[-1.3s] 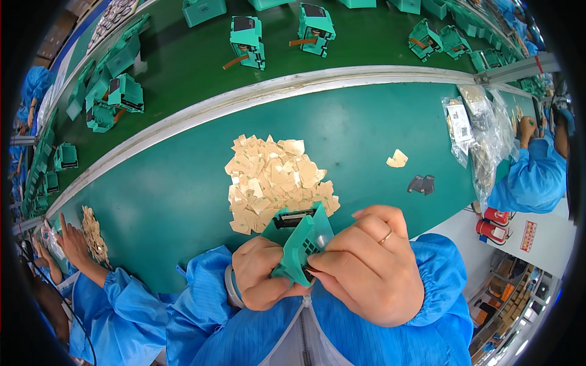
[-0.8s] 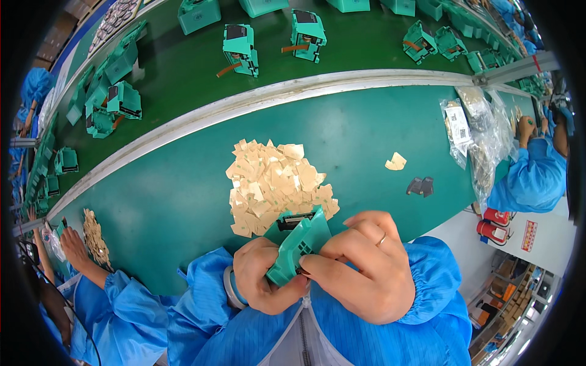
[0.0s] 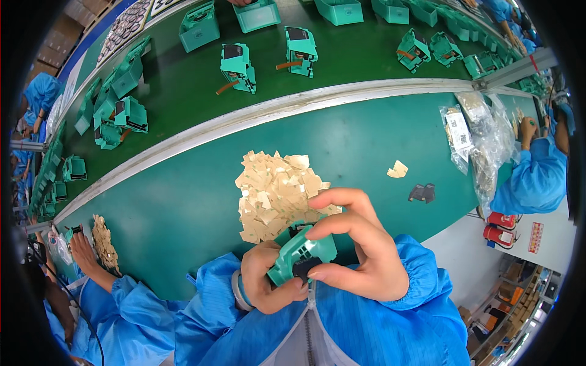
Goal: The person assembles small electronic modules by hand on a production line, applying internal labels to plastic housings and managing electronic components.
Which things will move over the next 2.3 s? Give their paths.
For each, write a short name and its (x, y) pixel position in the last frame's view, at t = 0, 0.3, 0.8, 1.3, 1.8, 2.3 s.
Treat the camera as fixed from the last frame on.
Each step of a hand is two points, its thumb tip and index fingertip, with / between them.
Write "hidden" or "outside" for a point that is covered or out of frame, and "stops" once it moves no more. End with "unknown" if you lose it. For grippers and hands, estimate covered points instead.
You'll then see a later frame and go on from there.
green plastic housing: (300, 253) (305, 260) (305, 266) (142, 96) (152, 102) (151, 104)
left hand: (296, 277)/(289, 260) (306, 290)/(274, 281) (311, 290)/(269, 294) (142, 103)/(131, 92) (157, 113)/(134, 108) (155, 135)/(138, 125)
right hand: (313, 276)/(312, 238) (300, 277)/(295, 236) (337, 232)/(324, 183) (398, 364)/outside outside/(350, 363) (389, 181)/(396, 168)

